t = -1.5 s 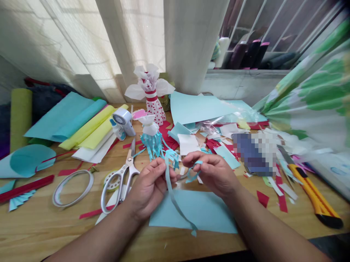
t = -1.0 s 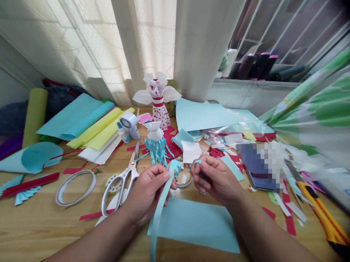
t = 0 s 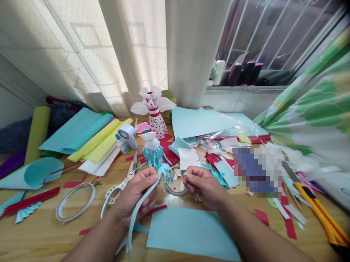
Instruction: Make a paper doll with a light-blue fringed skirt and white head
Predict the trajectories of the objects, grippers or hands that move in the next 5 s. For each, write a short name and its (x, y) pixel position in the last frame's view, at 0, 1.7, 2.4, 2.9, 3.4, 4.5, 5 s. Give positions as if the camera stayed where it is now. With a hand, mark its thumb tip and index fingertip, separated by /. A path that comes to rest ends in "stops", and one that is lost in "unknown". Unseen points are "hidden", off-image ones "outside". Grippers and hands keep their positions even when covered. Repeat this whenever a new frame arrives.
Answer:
long light-blue paper band with fringe: (142, 199) (163, 178) (156, 220) (160, 225) (161, 213) stops
thin curled light-blue paper strip: (189, 180) hidden (189, 191) (187, 187) (188, 184) (184, 186) (182, 188)
left hand: (159, 174)/(154, 181) (158, 172)/(159, 183) (169, 185)/(164, 191) (169, 186)/(165, 192) (168, 180)/(165, 187) stops
right hand: (185, 175)/(187, 184) (175, 197)/(180, 216) (188, 187)/(190, 195) (184, 178)/(184, 186) (185, 174)/(184, 181) (183, 184)/(180, 171) (182, 179)/(176, 183)

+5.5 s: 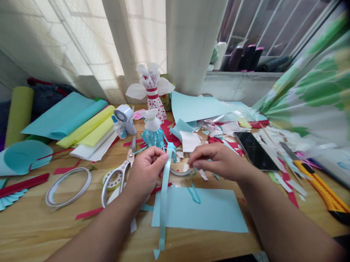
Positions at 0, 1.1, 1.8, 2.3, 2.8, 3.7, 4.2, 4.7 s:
long light-blue paper band with fringe: (164, 193) (164, 192) (165, 192) (168, 196) (169, 199) (168, 200) (169, 201) (171, 206)
thin curled light-blue paper strip: (194, 189) (191, 167) (194, 168) (191, 169) (184, 171) (190, 164) (188, 167) (186, 170)
left hand: (169, 154)/(166, 161) (169, 153)/(166, 160) (170, 154)/(167, 162) (174, 160)/(171, 167) (175, 165)/(173, 171) (174, 165)/(172, 171) (175, 165)/(174, 171) (177, 170)/(178, 176)
right hand: (192, 167)/(189, 170) (190, 164)/(195, 164) (188, 159)/(192, 158) (187, 161)/(189, 159) (185, 164)/(188, 166) (191, 164)/(194, 167) (186, 165)/(189, 164) (184, 168)/(189, 158)

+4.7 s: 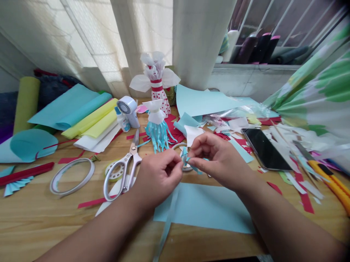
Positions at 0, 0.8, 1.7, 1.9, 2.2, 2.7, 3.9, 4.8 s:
long light-blue paper band with fringe: (174, 200) (174, 200) (176, 195) (177, 195) (177, 195) (172, 185) (170, 183) (169, 189)
thin curled light-blue paper strip: (191, 164) (189, 160) (189, 158) (190, 157) (191, 157) (190, 169) (190, 171) hidden
left hand: (181, 163)/(181, 170) (181, 164)/(185, 167) (184, 164)/(188, 165) (185, 162)/(189, 165) (187, 167)/(190, 164) (180, 157)/(190, 169) (183, 155)/(184, 167) (190, 165)/(187, 179)
right hand: (188, 162)/(195, 151) (190, 162)/(194, 153) (190, 162)/(196, 154) (189, 162)/(198, 153) (190, 162)/(199, 151) (188, 163)/(200, 151) (189, 159)/(191, 153) (187, 169)/(184, 152)

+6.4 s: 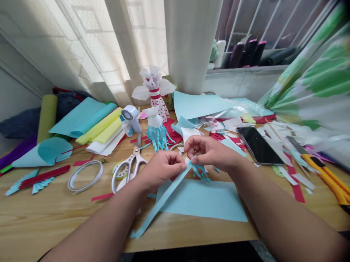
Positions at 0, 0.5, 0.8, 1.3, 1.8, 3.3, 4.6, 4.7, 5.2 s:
long light-blue paper band with fringe: (168, 192) (163, 185) (164, 183) (163, 180) (159, 173) (166, 190) (176, 175) (176, 175) (176, 179)
thin curled light-blue paper strip: hidden hidden (198, 155) (202, 145) (201, 143) (184, 158) (183, 152) (184, 153) (186, 158)
left hand: (188, 165)/(184, 170) (181, 160)/(176, 165) (180, 155)/(175, 160) (175, 149)/(171, 154) (165, 142)/(163, 146) (179, 153)/(179, 156) (181, 150)/(182, 153) (183, 152)/(181, 153) (183, 154)/(180, 154)
right hand: (193, 162)/(187, 151) (202, 148)/(204, 150) (199, 156)/(204, 156) (201, 137)/(202, 139) (199, 137)/(200, 138) (183, 151)/(184, 155) (186, 150)/(185, 154) (186, 151)/(185, 154) (183, 152)/(184, 155)

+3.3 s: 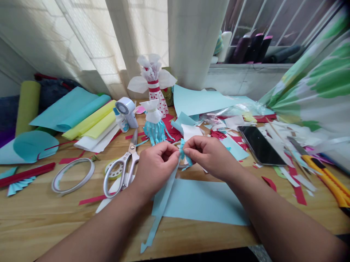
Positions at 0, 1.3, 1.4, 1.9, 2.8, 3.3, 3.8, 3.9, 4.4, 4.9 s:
long light-blue paper band with fringe: (166, 194) (178, 178) (178, 178) (178, 182) (171, 187) (167, 193) (171, 193) (174, 194) (161, 186) (163, 181)
thin curled light-blue paper strip: (186, 158) (185, 152) (186, 153) (188, 158) (188, 158) (202, 148) (195, 157) (196, 159) (198, 166) (201, 174)
left hand: (180, 153)/(180, 156) (183, 149)/(184, 153) (185, 152)/(183, 153) (186, 154)/(182, 154) (183, 157)/(179, 158) (181, 160)/(177, 161) (186, 161)/(186, 163) (186, 158)/(188, 162) (182, 155)/(180, 161) (186, 152)/(186, 156)
right hand: (185, 150)/(186, 155) (188, 150)/(187, 154) (188, 151)/(187, 154) (186, 151)/(186, 155) (190, 155)/(190, 152) (191, 154)/(188, 141) (187, 157)/(181, 135) (187, 157)/(182, 135) (191, 143)/(186, 131) (191, 150)/(188, 134)

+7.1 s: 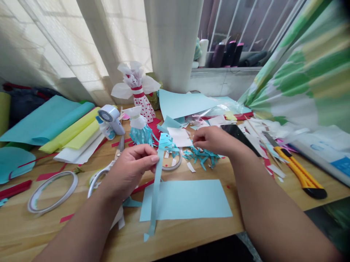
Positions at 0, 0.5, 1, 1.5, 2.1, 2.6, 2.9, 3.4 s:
long light-blue paper band with fringe: (157, 183) (144, 181) (145, 176) (138, 180) (149, 176) (155, 172) (156, 172) (158, 179)
tangle of thin light-blue paper strips: (201, 156) (200, 161) (194, 160) (193, 159) (191, 162) (188, 166) (187, 167) (180, 169)
left hand: (160, 157)/(157, 163) (154, 154)/(148, 160) (148, 150)/(144, 152) (143, 149)/(138, 154) (149, 147)/(144, 151) (154, 148)/(149, 153) (157, 150)/(151, 155) (157, 152)/(151, 158)
right hand: (197, 143)/(196, 146) (194, 154)/(192, 157) (185, 143)/(187, 144) (188, 136)/(188, 134) (180, 145)/(180, 144) (177, 155)/(184, 150) (173, 156)/(176, 152) (173, 160)/(174, 158)

